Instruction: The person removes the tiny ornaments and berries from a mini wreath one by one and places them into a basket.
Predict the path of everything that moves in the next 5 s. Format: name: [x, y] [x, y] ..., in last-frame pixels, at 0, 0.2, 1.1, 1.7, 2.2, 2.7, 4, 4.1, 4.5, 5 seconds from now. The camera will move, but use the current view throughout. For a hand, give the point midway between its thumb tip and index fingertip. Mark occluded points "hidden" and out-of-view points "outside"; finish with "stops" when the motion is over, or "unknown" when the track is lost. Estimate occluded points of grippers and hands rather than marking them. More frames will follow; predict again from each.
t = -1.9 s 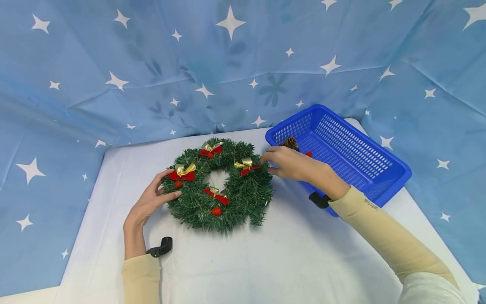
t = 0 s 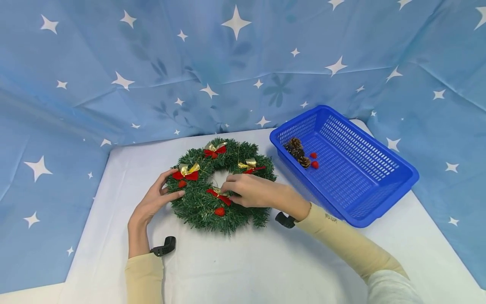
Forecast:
small red berry: [219, 211] [219, 211] [218, 211] [218, 213] [218, 211] [218, 211] [232, 197] [234, 195] [242, 189] [254, 182]
right hand: [230, 199] [227, 202] [220, 215] [220, 217] [222, 214] [220, 215] [235, 200] [237, 199] [245, 193] [255, 188]

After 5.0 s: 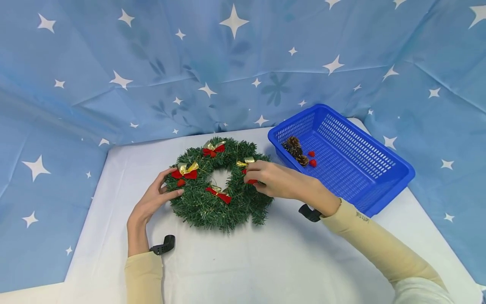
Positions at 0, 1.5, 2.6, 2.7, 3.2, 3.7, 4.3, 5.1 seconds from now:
small red berry: [252, 181] [294, 151] [311, 149] [311, 149] [310, 153] stops
right hand: [254, 187] [295, 155] [313, 151] [314, 152] [314, 155] [312, 155] [312, 155] [310, 143]

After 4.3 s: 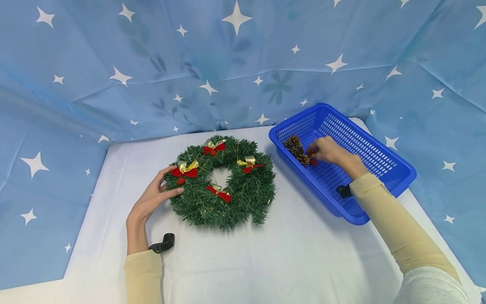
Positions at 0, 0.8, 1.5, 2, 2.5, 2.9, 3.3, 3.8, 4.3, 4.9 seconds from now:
right hand: [313, 155] [311, 143] [289, 135] [269, 137] [253, 141] [239, 144] [228, 146] [219, 147] [214, 152] [214, 152]

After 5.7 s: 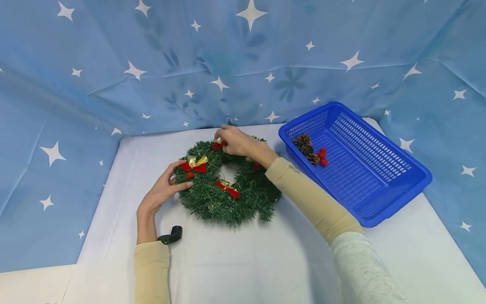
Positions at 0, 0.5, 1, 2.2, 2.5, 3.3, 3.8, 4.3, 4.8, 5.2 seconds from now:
small red berry: [224, 144] [228, 140] [239, 135] [275, 127] [283, 125] [312, 127] [321, 132] [322, 137] [320, 142] [319, 144]
right hand: [222, 144] [228, 143] [238, 138] [274, 130] [282, 128] [312, 129] [320, 136] [322, 142] [321, 145] [320, 146]

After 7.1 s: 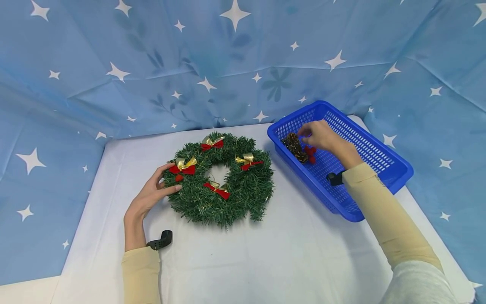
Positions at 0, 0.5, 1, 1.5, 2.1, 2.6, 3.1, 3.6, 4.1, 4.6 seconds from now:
right hand: [305, 138] [303, 133] [294, 130] [280, 131] [258, 135] [237, 141] [216, 151] [200, 158] [187, 167] [181, 176]

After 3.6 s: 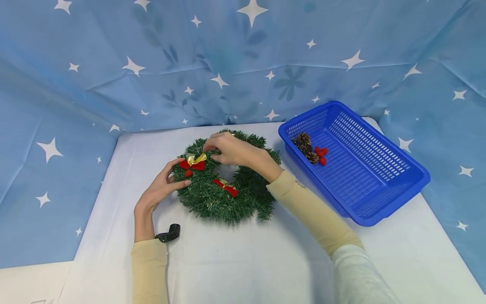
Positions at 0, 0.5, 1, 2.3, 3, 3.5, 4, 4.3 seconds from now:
small red berry: [188, 173] [188, 173] [188, 172] hidden [196, 166] [211, 158] [225, 152] [234, 150]
right hand: [211, 155] [198, 163] [191, 172] [192, 174] [198, 170] [212, 162] [226, 156] [234, 155]

